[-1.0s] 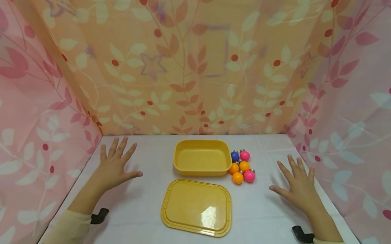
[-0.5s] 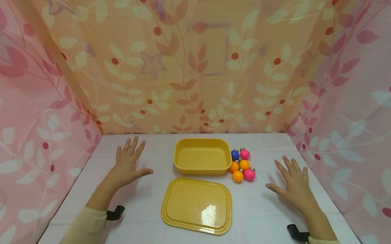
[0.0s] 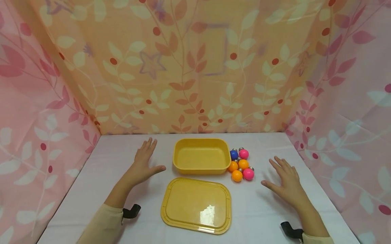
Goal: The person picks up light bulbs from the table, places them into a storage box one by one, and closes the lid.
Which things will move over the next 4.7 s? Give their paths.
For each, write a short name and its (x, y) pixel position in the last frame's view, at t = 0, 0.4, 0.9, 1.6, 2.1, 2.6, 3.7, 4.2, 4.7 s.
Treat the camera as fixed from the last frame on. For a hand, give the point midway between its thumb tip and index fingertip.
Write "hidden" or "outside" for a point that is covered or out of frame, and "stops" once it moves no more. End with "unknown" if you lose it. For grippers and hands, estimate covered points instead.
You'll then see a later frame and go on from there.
pink light bulb: (248, 174) (248, 174) (248, 174) (248, 174) (248, 174) (248, 175) (248, 163) (234, 151) (219, 147)
left hand: (159, 155) (168, 151) (175, 154) (177, 158) stops
right hand: (265, 172) (262, 171) (258, 167) (254, 170) (250, 173) (249, 174) (248, 162) (235, 149) (218, 145)

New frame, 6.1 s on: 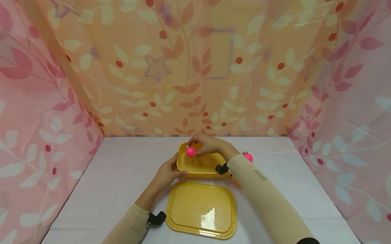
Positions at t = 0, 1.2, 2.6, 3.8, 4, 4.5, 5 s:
right hand: (190, 151) (206, 143) (242, 166) (242, 181) (241, 182) (239, 185) (239, 180)

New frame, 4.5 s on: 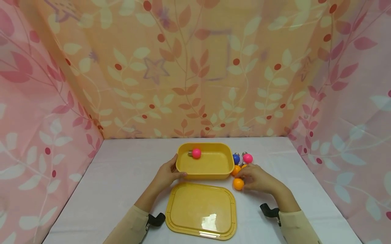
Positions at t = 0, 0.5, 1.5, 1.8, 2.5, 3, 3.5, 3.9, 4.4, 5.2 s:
orange light bulb: (238, 184) (238, 178) (233, 162) (231, 158) (219, 146) (209, 144) (200, 147) (193, 151) (187, 155) (186, 158)
right hand: (238, 185) (238, 180) (235, 164) (231, 159) (220, 147) (208, 145) (200, 148) (193, 151) (186, 155) (196, 147)

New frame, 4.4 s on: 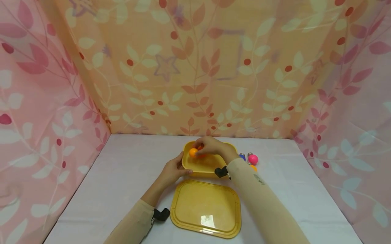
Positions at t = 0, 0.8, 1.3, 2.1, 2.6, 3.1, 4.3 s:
right hand: (193, 153) (203, 145) (216, 145) (239, 157) (251, 158) (253, 163) (252, 171)

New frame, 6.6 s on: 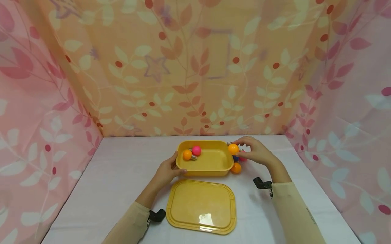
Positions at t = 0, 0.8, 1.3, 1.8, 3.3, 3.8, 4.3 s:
orange light bulb: (233, 149) (215, 145) (209, 151) (207, 157) stops
right hand: (234, 151) (215, 146) (209, 151) (206, 154) (230, 155) (241, 151) (246, 152)

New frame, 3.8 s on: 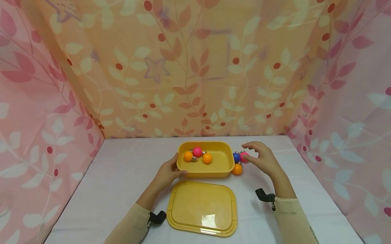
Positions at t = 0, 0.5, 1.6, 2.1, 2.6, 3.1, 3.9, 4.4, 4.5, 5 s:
pink light bulb: (244, 157) (244, 157) (244, 156) (246, 155) (246, 151) (240, 145) (222, 143) (216, 147) (215, 148) (217, 156)
right hand: (242, 152) (247, 153) (246, 157) (246, 156) (247, 151) (240, 145) (222, 145) (216, 148) stops

